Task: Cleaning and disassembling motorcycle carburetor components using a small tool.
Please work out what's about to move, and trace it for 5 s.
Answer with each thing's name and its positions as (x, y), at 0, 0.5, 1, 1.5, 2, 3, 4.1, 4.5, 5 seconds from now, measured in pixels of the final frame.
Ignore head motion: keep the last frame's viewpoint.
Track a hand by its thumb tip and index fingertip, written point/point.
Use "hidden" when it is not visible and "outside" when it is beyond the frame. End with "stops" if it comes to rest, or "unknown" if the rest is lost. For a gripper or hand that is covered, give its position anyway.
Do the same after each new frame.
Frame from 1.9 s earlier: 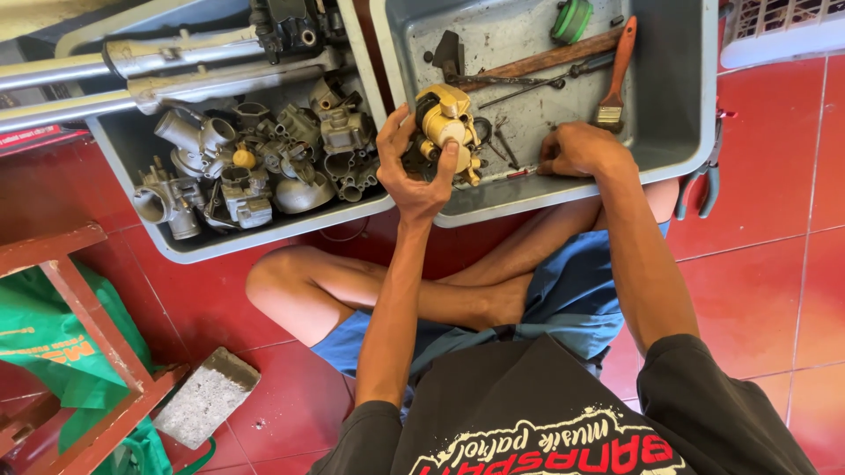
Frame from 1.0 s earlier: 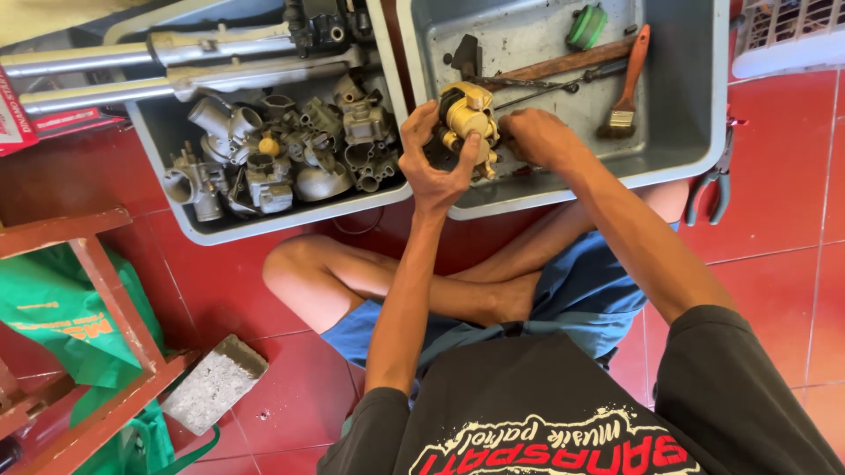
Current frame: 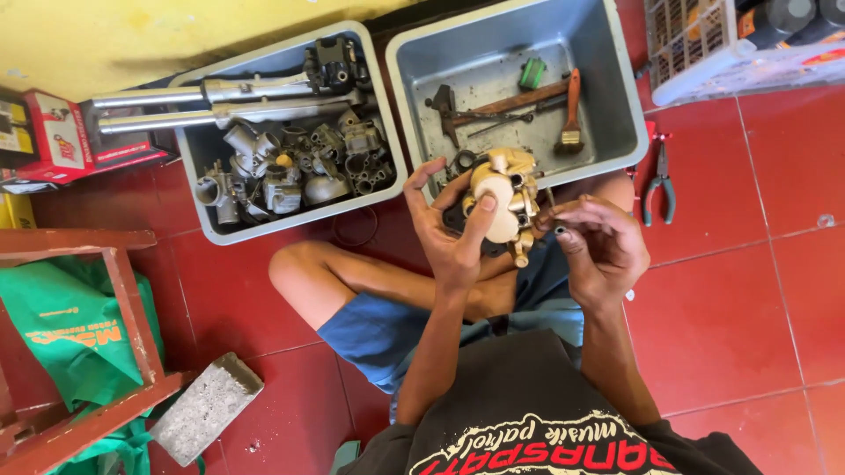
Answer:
yellow brake caliper: (502, 201) (501, 210) (501, 208) (500, 209) (503, 204) (500, 202) (411, 179) (436, 148) (428, 150)
long black pin bolt: (556, 222) (550, 232) (551, 227) (590, 221) (553, 206) (547, 224) hidden hidden hidden
left hand: (494, 203)/(438, 164) (489, 209)/(430, 171) (494, 212)/(442, 175) (484, 210)/(445, 176) (512, 224)/(453, 183) (529, 241)/(449, 211) (377, 172)/(398, 148) (406, 143)/(410, 119) (409, 138)/(420, 119)
right hand: (552, 227)/(583, 196) (555, 232)/(575, 204) (553, 229)/(555, 214) (616, 223)/(625, 214) (578, 214)/(595, 210) (547, 229)/(555, 225) (541, 137)/(548, 139) (501, 166)/(506, 159) (489, 163)/(494, 158)

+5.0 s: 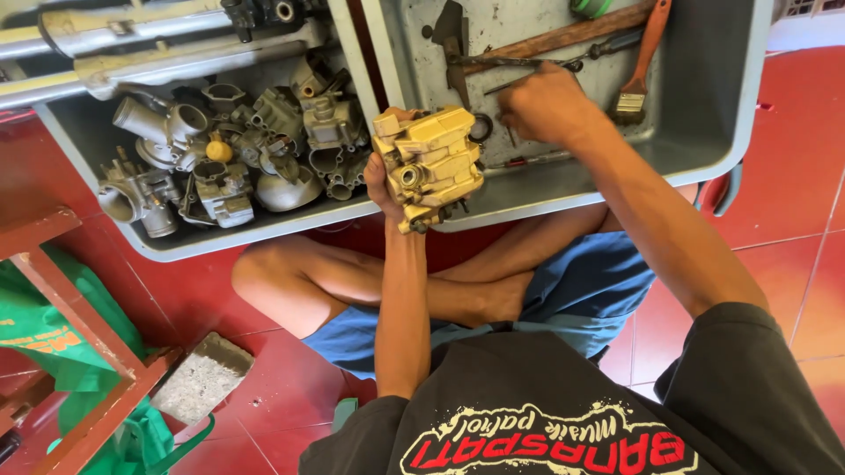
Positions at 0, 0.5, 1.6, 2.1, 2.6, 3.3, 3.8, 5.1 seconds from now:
yellow brake caliper: (430, 164) (444, 153) (425, 154) (426, 152) (424, 150) (442, 148) (442, 145) (437, 151)
orange-handled paintbrush: (643, 63) (666, 11) (625, 98) (635, 99) (647, 101) stops
wooden-handled hammer: (535, 46) (535, 46) (539, 48) (539, 99) stops
green tape spool: (591, 7) (591, 7) (591, 7) (591, 7) (529, 53) (590, 25) stops
black-handled screwdriver: (576, 61) (576, 59) (573, 127) stops
left hand: (402, 148)/(419, 105) (398, 145)/(427, 105) (386, 144)/(419, 105) (380, 144)/(411, 106) (374, 144)/(402, 103) (382, 146)/(418, 107) (387, 144)/(416, 106) (375, 149)/(402, 110)
right hand: (511, 120)/(518, 111) (613, 66)/(619, 22) (641, 34)/(630, 7) (654, 33)/outside (536, 72)/(537, 26) (479, 154)/(490, 137) (494, 147)/(508, 139) (481, 149)/(483, 142)

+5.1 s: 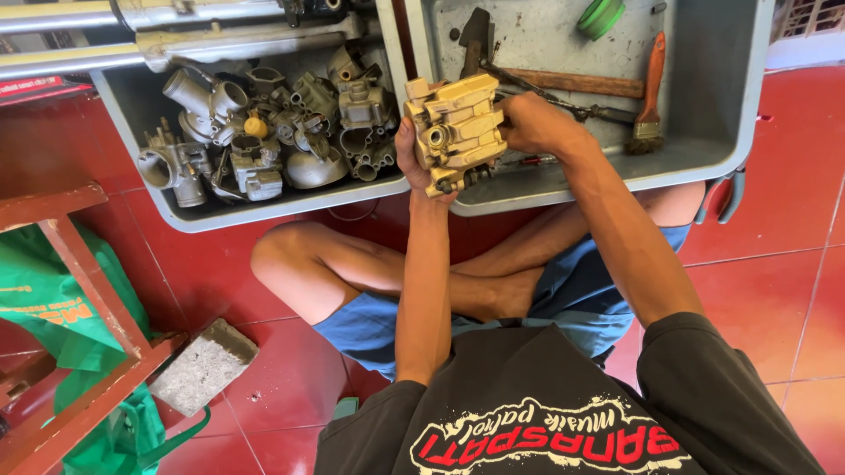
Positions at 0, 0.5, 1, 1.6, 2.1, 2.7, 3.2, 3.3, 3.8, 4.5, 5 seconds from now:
yellow brake caliper: (457, 131) (457, 130) (456, 127) (465, 113) (497, 126) (497, 122) (502, 134) (501, 147) (505, 215) (495, 232) (522, 216)
slim metal pin bolt: hidden hidden hidden (560, 152) (519, 152) (518, 165) (534, 183) (541, 199) (575, 277) (528, 290) (556, 247)
left hand: (399, 124)/(427, 91) (409, 122)/(439, 89) (401, 119)/(431, 84) (413, 106)/(444, 75) (463, 116)/(471, 96) (459, 110)/(466, 93) (497, 144)/(475, 94) (495, 168)/(467, 113) (492, 239)/(467, 207) (525, 273)/(481, 227) (552, 257)/(509, 208)
right hand: (496, 135)/(498, 131) (503, 129)/(503, 117) (504, 131)/(503, 127) (566, 161)/(568, 141) (513, 152)/(518, 138) (525, 162)/(525, 153) (533, 185)/(540, 177) (537, 201)/(548, 193) (577, 286)/(588, 278) (528, 295)/(528, 277) (559, 252)/(567, 249)

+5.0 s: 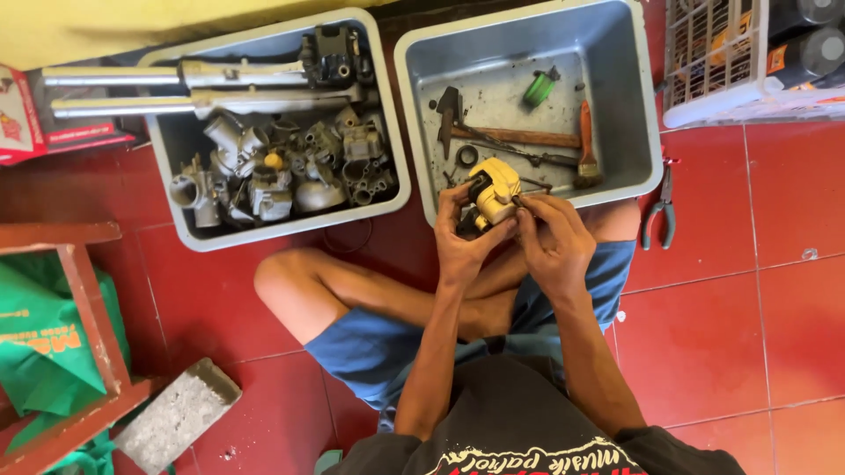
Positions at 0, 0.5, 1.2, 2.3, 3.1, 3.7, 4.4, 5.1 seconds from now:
yellow brake caliper: (490, 193) (459, 173) (443, 166) (456, 164) (449, 164) (444, 158) (437, 158) (480, 251)
orange-handled paintbrush: (586, 142) (586, 142) (586, 142) (586, 142) (586, 142) (586, 142) (583, 148) (599, 197)
black-handled screwdriver: (533, 157) (533, 157) (533, 157) (548, 121) (531, 138) stops
left hand: (517, 223)/(480, 189) (476, 174)/(444, 152) (465, 168)/(433, 142) (478, 178)/(444, 140) (471, 178)/(437, 143) (470, 171)/(431, 140) (455, 171)/(420, 147) (490, 267)/(461, 244)
right hand: (519, 205)/(524, 200) (527, 179)/(532, 181) (490, 208)/(495, 215) (576, 135)/(579, 130) (535, 205)/(545, 196) (532, 200)/(541, 200) (575, 176)/(584, 132) (548, 198)/(562, 202)

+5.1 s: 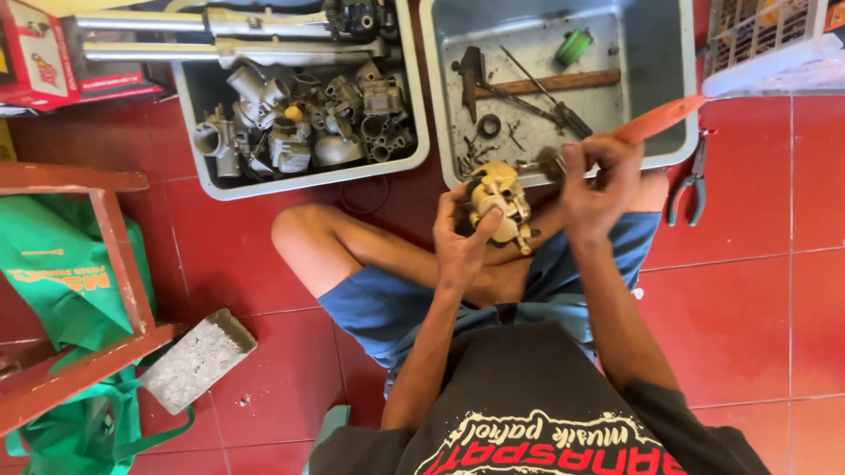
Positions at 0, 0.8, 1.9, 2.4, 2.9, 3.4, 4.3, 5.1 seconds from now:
yellow brake caliper: (496, 203) (437, 107) (327, 51) stops
grey metal carburetor: (218, 140) (218, 140) (218, 140) (218, 140) (218, 140) (218, 140) (271, 148) (497, 164)
orange-handled paintbrush: (623, 137) (487, 90) (494, 77) (621, 96) (618, 110) stops
left hand: (506, 213)/(478, 190) (418, 125)/(394, 102) (350, 76)/(312, 48) (470, 121)/(484, 99) (474, 130)/(480, 114) (273, 147)/(206, 143) (282, 181)/(256, 159) (475, 198)/(470, 171)
right hand: (570, 141)/(584, 143) (427, 159)/(440, 90) (469, 84)/(480, 51) (592, 109)/(596, 91) (517, 123)/(513, 121) (499, 115)/(505, 108) (511, 126)/(516, 130) (578, 165)/(582, 171)

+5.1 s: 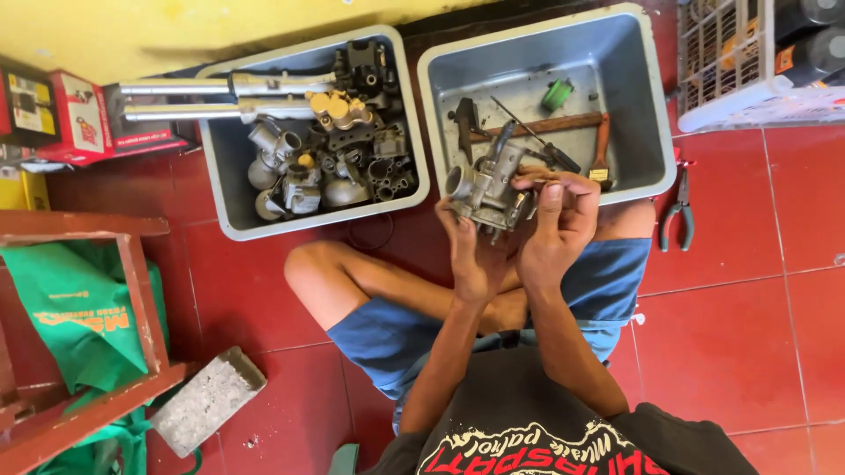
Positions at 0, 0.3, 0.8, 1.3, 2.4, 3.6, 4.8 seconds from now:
grey metal carburetor: (486, 191) (505, 199) (497, 209) (475, 201) (442, 203) (394, 206) (451, 148)
dark metal wrench: (520, 149) (520, 149) (520, 149) (520, 149) (520, 149) (516, 121) (505, 130)
left hand: (467, 220)/(462, 198) (522, 214)/(492, 195) (528, 247)/(481, 174) (513, 230)/(443, 177) (449, 219)/(410, 186) (398, 218)/(368, 201) (482, 158)/(447, 140)
right hand: (555, 187)/(559, 192) (578, 191)/(573, 196) (532, 180)/(534, 184) (494, 232)/(497, 221) (555, 164)/(565, 148) (540, 143)/(544, 136) (581, 114)/(580, 120)

